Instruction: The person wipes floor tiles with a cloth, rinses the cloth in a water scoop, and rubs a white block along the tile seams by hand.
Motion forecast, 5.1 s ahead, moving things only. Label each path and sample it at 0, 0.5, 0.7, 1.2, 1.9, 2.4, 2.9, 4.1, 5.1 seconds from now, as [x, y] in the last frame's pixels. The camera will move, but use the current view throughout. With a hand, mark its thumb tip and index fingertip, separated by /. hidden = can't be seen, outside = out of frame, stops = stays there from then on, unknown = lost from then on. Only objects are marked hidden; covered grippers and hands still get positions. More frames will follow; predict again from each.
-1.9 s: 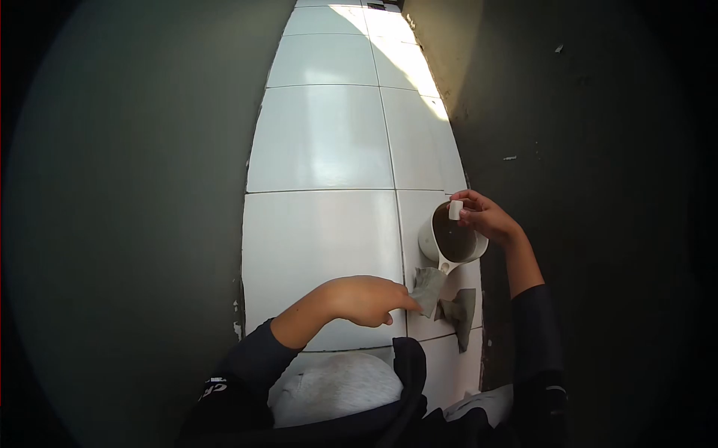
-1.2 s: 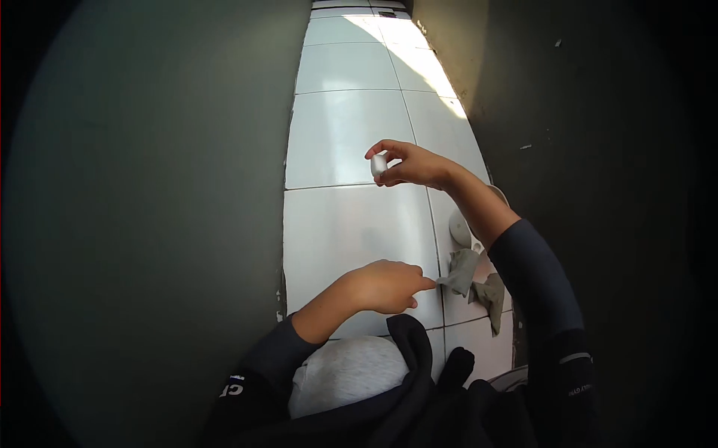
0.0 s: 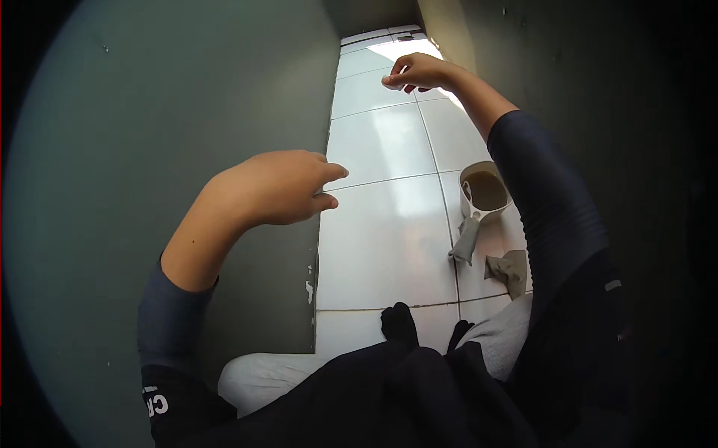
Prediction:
small white block: [395, 84] [365, 85] [313, 102] [294, 168] [332, 208] [322, 198] [327, 187] [322, 191] [324, 195]
left hand: [330, 201]/[332, 178] [334, 354]/[340, 295] [324, 375]/[327, 316] [331, 348]/[334, 312] [379, 261]/[380, 263] [388, 252]/[384, 257] stops
right hand: [380, 83]/[395, 82] [347, 91]/[368, 75] [299, 113]/[316, 87] [289, 178]/[292, 159] [331, 212]/[330, 203] [325, 203]/[319, 197] [325, 189]/[325, 184] [325, 197]/[321, 184] [324, 199]/[320, 192]

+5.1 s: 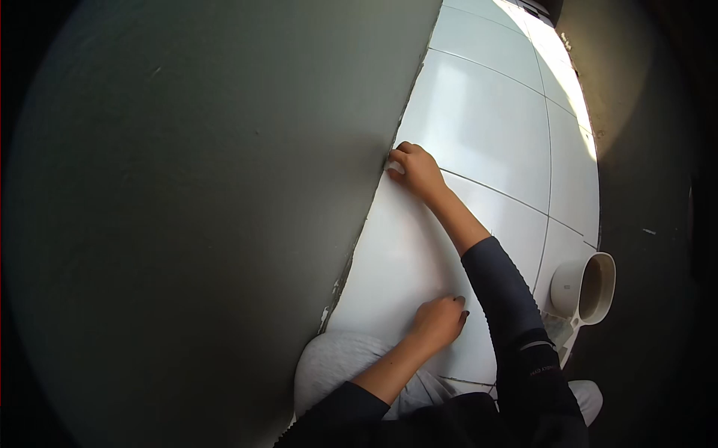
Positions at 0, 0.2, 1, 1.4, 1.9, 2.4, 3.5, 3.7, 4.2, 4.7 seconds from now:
small white block: [395, 166] [398, 154] [397, 157] [395, 159] [395, 163] [391, 168] [384, 185] [377, 210] [378, 195] [377, 204]
right hand: [393, 171]/[391, 158] [397, 162]/[396, 150] [396, 164]/[394, 151] [394, 167]/[391, 153] [395, 169]/[393, 157] [391, 174]/[388, 163] [386, 192]/[384, 179] [380, 210]/[376, 199] [381, 201]/[378, 193] [379, 211]/[376, 199]

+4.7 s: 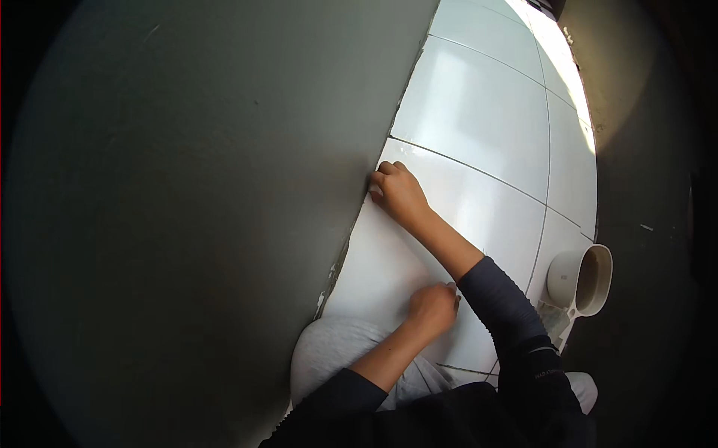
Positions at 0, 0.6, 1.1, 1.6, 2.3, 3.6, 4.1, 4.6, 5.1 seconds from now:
small white block: [375, 188] [391, 140] [398, 151] [381, 175] [367, 211] [359, 226] [369, 202] [355, 229] [364, 219]
left hand: [455, 298]/[446, 295] [458, 296]/[447, 296] [456, 298]/[445, 297] [451, 299]/[442, 300] [419, 318]/[412, 321] [415, 323]/[415, 321] stops
right hand: [377, 195]/[374, 183] [393, 145]/[390, 134] [397, 157]/[399, 140] [381, 182]/[380, 172] [370, 219]/[366, 211] [360, 237]/[358, 229] [372, 210]/[370, 202] [359, 240]/[356, 232] [370, 227]/[366, 217]

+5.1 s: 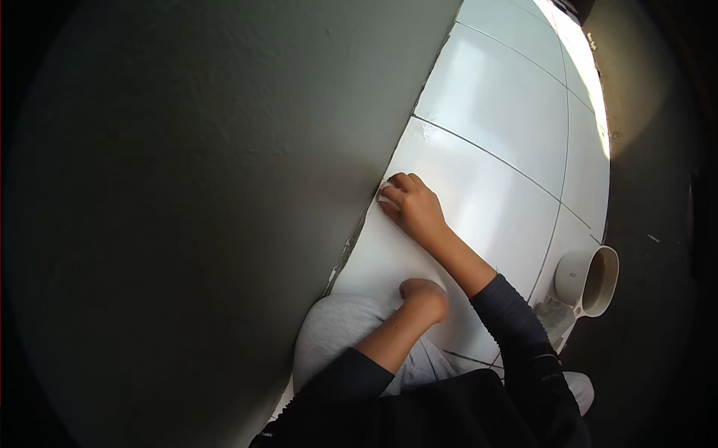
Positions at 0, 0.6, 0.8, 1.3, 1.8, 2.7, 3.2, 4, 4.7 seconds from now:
small white block: [384, 195] [392, 174] [399, 158] [406, 143] [398, 159] [375, 204] [378, 201] [397, 179] [423, 133]
right hand: [388, 203]/[385, 193] [394, 179]/[392, 169] [398, 167]/[396, 157] [409, 143]/[407, 134] [402, 163]/[400, 155] [380, 215]/[375, 204] [381, 212]/[377, 200] [396, 183]/[394, 173] [420, 141]/[420, 131]

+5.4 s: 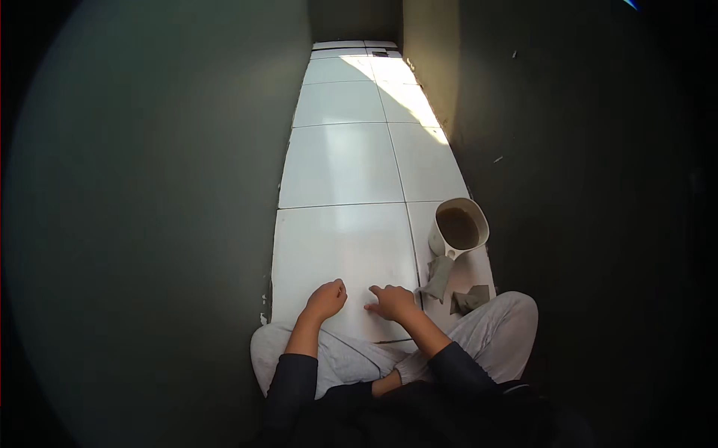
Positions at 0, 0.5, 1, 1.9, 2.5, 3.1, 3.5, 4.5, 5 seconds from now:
gray-green cloth: [471, 299] [462, 302] [492, 247] [445, 242] [444, 254] [448, 243] [441, 244] hidden hidden
gray cloth: [438, 278] [438, 278] [438, 278] [432, 286] [430, 302] [425, 314] stops
white plastic water scoop: [459, 227] [459, 227] [459, 227] [457, 241] [457, 253] stops
left hand: [343, 292]/[341, 293] [387, 313]/[389, 304] [405, 322]/[407, 314] [435, 303]/[426, 292] [439, 318]/[424, 308] [443, 259]/[444, 258] [441, 258]/[442, 260] [469, 232]/[468, 208] [479, 234]/[474, 211]
right hand: [366, 305]/[375, 293] [466, 299]/[475, 292] [492, 250]/[493, 245] [448, 248]/[446, 229] [448, 256]/[441, 246] [452, 251]/[451, 251] [444, 256]/[444, 256] [452, 234]/[450, 236] [448, 234]/[447, 233]

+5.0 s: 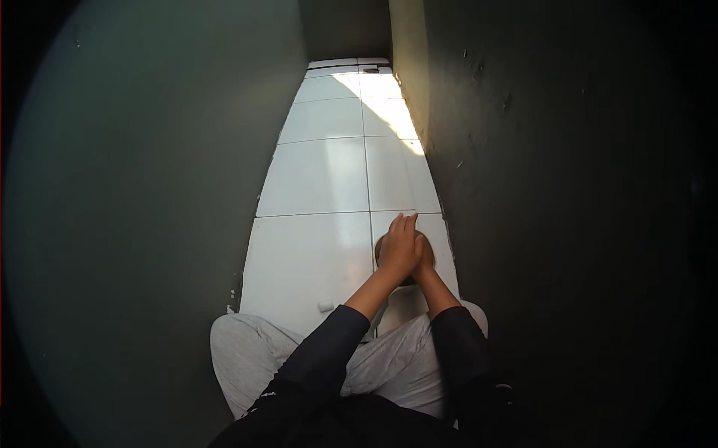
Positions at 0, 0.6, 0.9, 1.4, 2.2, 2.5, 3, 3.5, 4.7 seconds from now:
gray-green cloth: hidden hidden [390, 250] [317, 278] [286, 276] [271, 265] [317, 246] [281, 212] [254, 272]
left hand: [420, 238]/[414, 215] [419, 243]/[408, 221] [390, 250]/[380, 230] [314, 280]/[311, 272] [282, 276]/[279, 268] [258, 259]/[258, 256] [277, 262]/[262, 247] [273, 253]/[256, 239] [271, 251]/[259, 235]
right hand: [400, 241]/[401, 240] [394, 245]/[396, 244] [391, 246]/[395, 247] [312, 281]/[314, 259] [284, 252]/[278, 247] [273, 223]/[274, 217] [293, 248]/[303, 227] [262, 215]/[262, 201] [243, 285]/[240, 281]

